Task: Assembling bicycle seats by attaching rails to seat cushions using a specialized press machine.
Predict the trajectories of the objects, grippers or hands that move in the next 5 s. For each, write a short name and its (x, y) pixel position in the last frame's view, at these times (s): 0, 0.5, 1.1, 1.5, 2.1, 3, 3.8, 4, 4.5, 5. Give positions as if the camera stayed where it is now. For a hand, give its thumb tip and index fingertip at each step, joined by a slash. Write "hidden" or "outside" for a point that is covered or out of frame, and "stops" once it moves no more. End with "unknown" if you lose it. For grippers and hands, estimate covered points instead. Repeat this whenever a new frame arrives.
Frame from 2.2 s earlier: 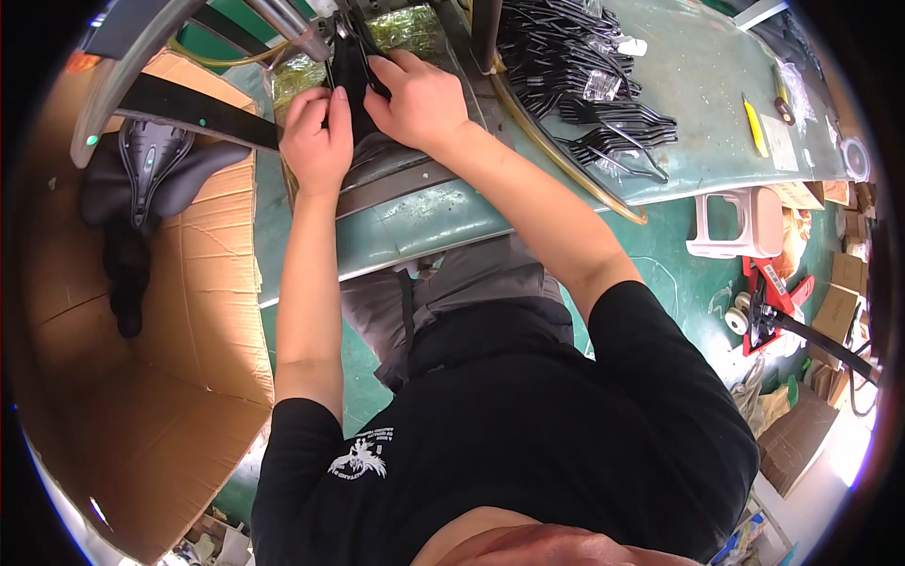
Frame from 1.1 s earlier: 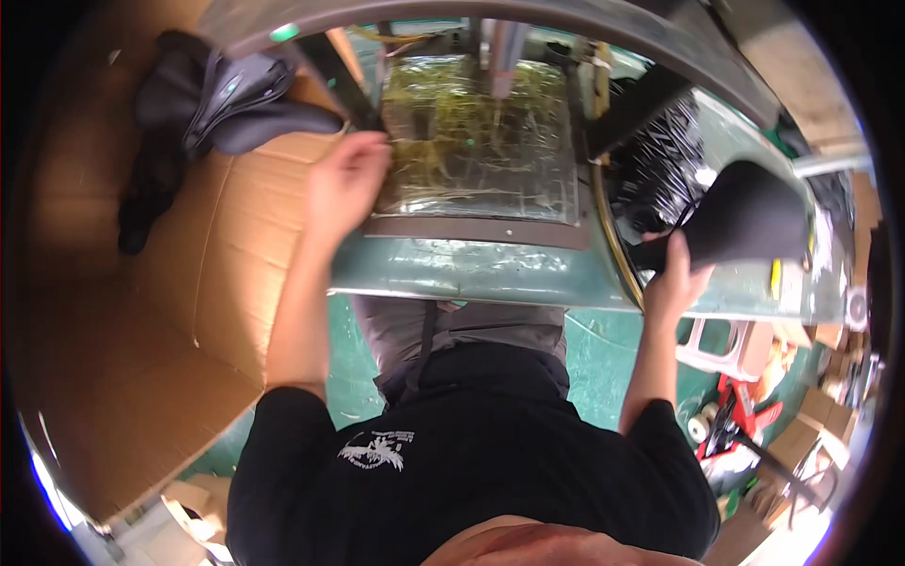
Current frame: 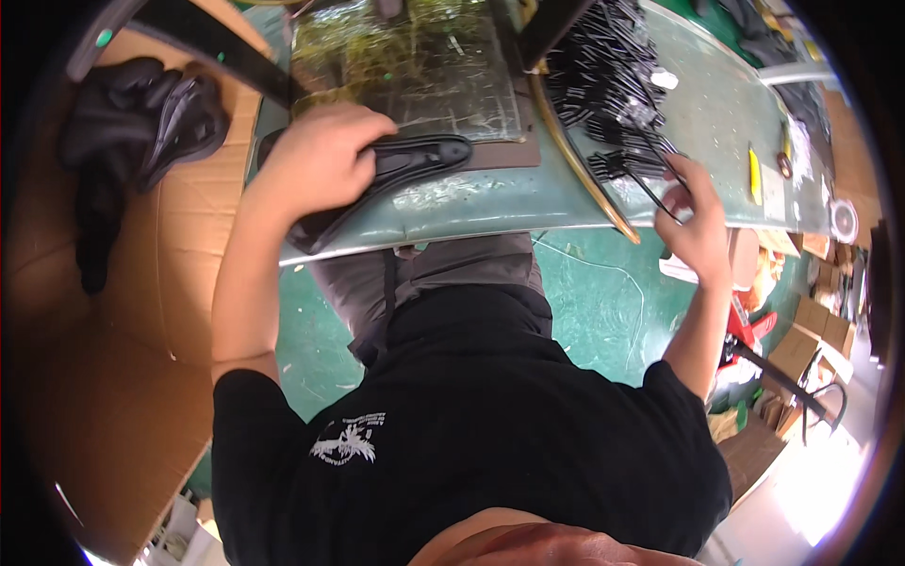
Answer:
black bicycle seat: (365, 177) (418, 230) (434, 287) (420, 284) (409, 133) (410, 82) (692, 116) hidden hidden hidden
black bicycle seat: (184, 125) (184, 125) (184, 125) (184, 125) (184, 125) (184, 125) (184, 125) (184, 125) (193, 119) (234, 207)
black metal seat rail: (653, 177) (485, 253) (469, 314) (456, 319) (407, 116) (407, 48) hidden hidden hidden hidden
black metal seat rail: hidden hidden hidden hidden hidden hidden hidden hidden (653, 153) (634, 148)
left hand: (362, 153)/(379, 126) (380, 220)/(364, 197) (395, 271)/(419, 249) (406, 284)/(421, 254) (345, 138)/(356, 129) (388, 73)/(358, 54) (308, 127)/(320, 116) (244, 100)/(259, 103) (175, 136)/(201, 149) (203, 236)/(214, 212)
right hand: (666, 214)/(668, 160) (502, 233)/(493, 217) (479, 296)/(468, 279) (462, 303)/(455, 289) (431, 148)/(450, 89) (407, 78)/(459, 31) (613, 126)/(628, 113) (689, 15)/(681, 13) (687, 175)/(678, 148) (659, 168)/(643, 126)

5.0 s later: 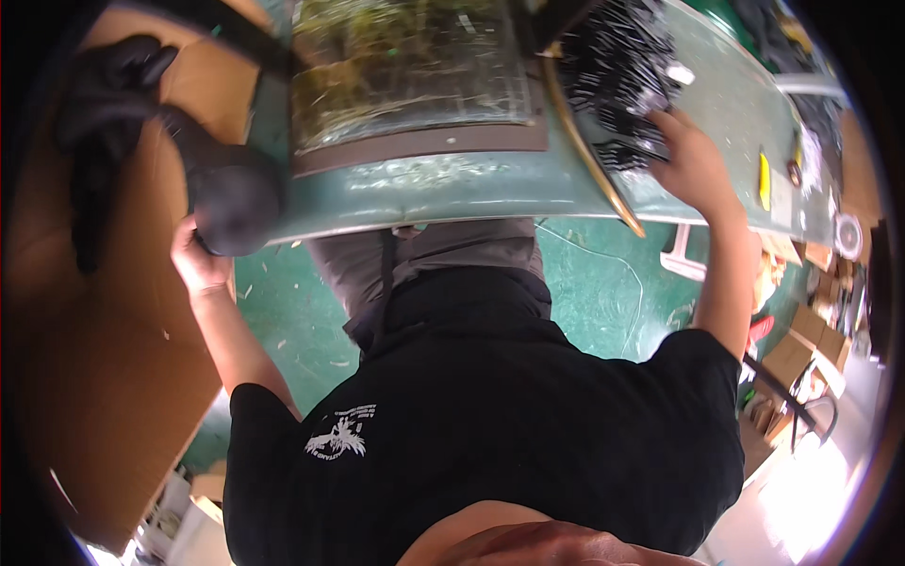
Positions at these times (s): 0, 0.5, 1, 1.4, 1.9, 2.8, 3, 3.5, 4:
black bicycle seat: (226, 187) (408, 267) (408, 285) (422, 280) (412, 262) (420, 35) (419, 56) (465, 137) (613, 230)
black metal seat rail: (643, 139) (486, 291) (472, 296) (465, 308) (444, 289) (404, 16) (406, 28) (443, 108) (609, 178)
left hand: (195, 216)/(206, 191) (382, 262)/(411, 215) (402, 277)/(431, 225) (411, 280)/(440, 230) (411, 263)/(441, 212) (392, 45)/(374, 46) (390, 50)/(357, 28) (414, 117)/(405, 79) (547, 173)/(561, 156)
right hand: (668, 161)/(654, 117) (501, 263)/(493, 244) (484, 275)/(480, 255) (473, 293)/(470, 271) (444, 266)/(450, 235) (413, 44)/(441, 15) (411, 45)/(461, 9) (528, 98)/(531, 50) (562, 129)/(568, 90)

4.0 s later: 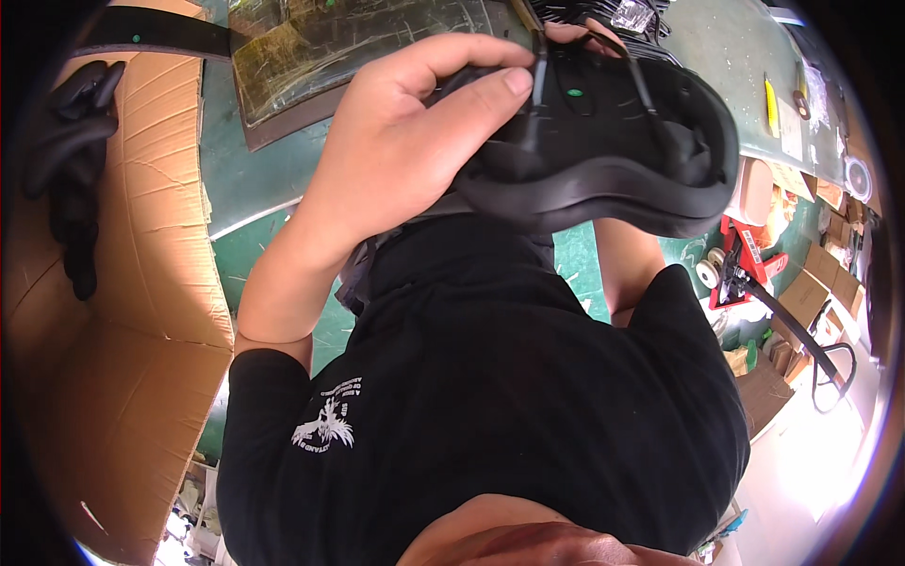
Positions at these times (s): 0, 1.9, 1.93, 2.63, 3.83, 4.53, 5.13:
black bicycle seat: hidden hidden hidden hidden (158, 162) (139, 180) (99, 198)
bunch of black bicycle seats: (74, 156) (78, 161) (81, 153) (95, 123) (117, 104) (105, 143) (105, 143)
left hand: (504, 83)/(522, 64) (67, 271)/(65, 275) (60, 267)/(58, 272) (65, 134)/(63, 126) (116, 107)/(112, 105) (86, 147)/(76, 149) (93, 225)/(78, 212)
right hand: (528, 44)/(527, 0) (665, 38)/(673, 27) (666, 40)/(674, 32) (703, 81)/(712, 86) (670, 43)/(672, 48) (674, 53)/(678, 57) (691, 76)/(674, 38)

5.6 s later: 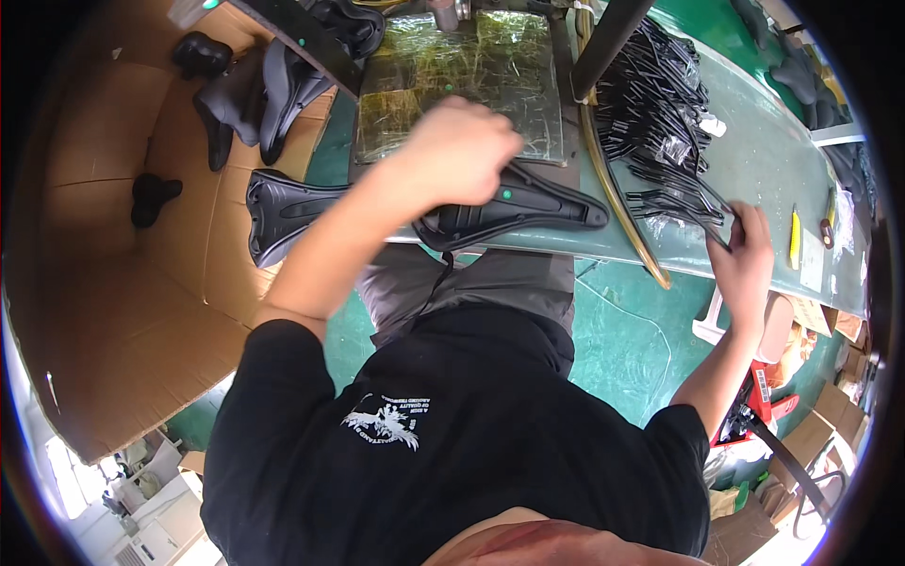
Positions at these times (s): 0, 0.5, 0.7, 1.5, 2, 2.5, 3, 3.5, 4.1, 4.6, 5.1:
black bicycle seat: (502, 205) (481, 256) (477, 283) (472, 299) (461, 159) (452, 78) (451, 94) (619, 239) hidden hidden hidden
black bicycle seat: (294, 212) (294, 212) (294, 212) (294, 212) (294, 212) (294, 212) (294, 212) (294, 212) (346, 212) (446, 194) (481, 259)
black metal seat rail: (700, 209) (531, 278) (511, 294) (478, 331) (465, 144) (455, 55) (453, 67) hidden hidden hidden hidden
black metal seat rail: hidden hidden hidden hidden hidden hidden hidden hidden hidden (667, 189) (573, 239)
left hand: (482, 167)/(493, 150) (454, 229)/(448, 214) (434, 264)/(446, 236) (438, 291)/(468, 260) (409, 157)/(421, 142) (445, 73)/(429, 85) (447, 92)/(416, 66) (429, 190)/(445, 165) (340, 235)/(361, 183) (407, 176)/(397, 132) (444, 239)/(446, 212)
right hand: (717, 236)/(728, 206) (551, 265)/(548, 238) (531, 274)/(525, 258) (486, 318)/(483, 302) (465, 189)/(504, 126) (469, 80)/(483, 49) (467, 84)/(513, 57) (593, 178)/(612, 154) (713, 200)/(702, 165) (700, 213)/(689, 183) (601, 261)/(597, 218)

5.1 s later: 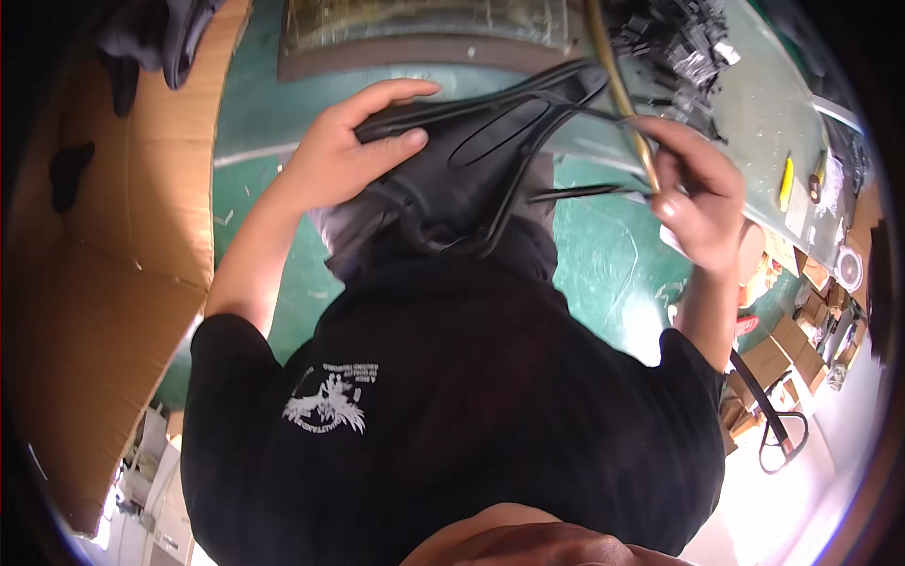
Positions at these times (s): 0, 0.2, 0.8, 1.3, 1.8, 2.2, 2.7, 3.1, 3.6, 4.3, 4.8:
black bicycle seat: (467, 163) (464, 185) (458, 214) (468, 207) (452, 5) outside outside (736, 145) hidden hidden hidden
black bicycle seat: (69, 173) (69, 173) (69, 173) (69, 173) (69, 173) (69, 173) (69, 173) (69, 173) (69, 173) (76, 163) (162, 148)
black metal seat rail: (601, 153) (517, 214) (484, 250) (478, 253) outside outside outside (719, 83) hidden hidden hidden
left hand: (420, 138)/(421, 102) (401, 171)/(430, 132) (412, 200)/(444, 159) (427, 210)/(466, 159) (382, 1)/outside outside outside (362, 87)/(428, 10) (100, 118)/(104, 122) (103, 172)/(98, 171) (212, 127)/(232, 103)
right hand: (634, 186)/(638, 133) (542, 196)/(534, 176) (496, 237)/(486, 214) (491, 238)/(489, 216) (467, 30)/outside outside outside (641, 65)/(669, 42) (760, 13)/(757, 14) (722, 157)/(720, 124) (708, 137)/(699, 89)

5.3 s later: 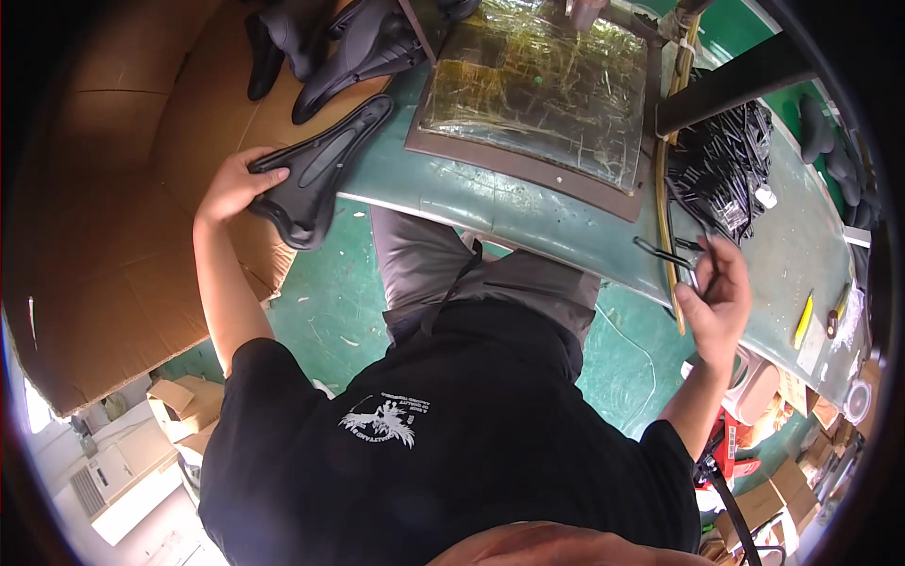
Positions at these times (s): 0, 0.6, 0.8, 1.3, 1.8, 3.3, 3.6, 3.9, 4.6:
black bicycle seat: (314, 173) (507, 283) (504, 288) (508, 290) (493, 286) (560, 84) (553, 92) (630, 250) hidden
black bicycle seat: (353, 59) (353, 59) (353, 59) (353, 59) (353, 59) (353, 59) (353, 59) (353, 59) (333, 122)
black metal seat rail: (686, 248) (542, 311) (526, 320) (511, 332) (503, 326) (562, 64) (559, 67) hidden hidden
left hand: (284, 172)/(281, 153) (469, 275)/(481, 238) (461, 273)/(478, 245) (464, 285)/(492, 255) (462, 284)/(489, 258) (545, 70)/(530, 55) (523, 83)/(508, 45) (591, 170)/(598, 159) (308, 104)/(325, 99)
right hand: (675, 285)/(701, 237) (559, 299)/(559, 279) (548, 308)/(545, 291) (522, 325)/(523, 306) (513, 313)/(515, 306) (559, 79)/(604, 67) (593, 96)/(611, 79) (650, 210)/(670, 179) (753, 247)/(754, 228)

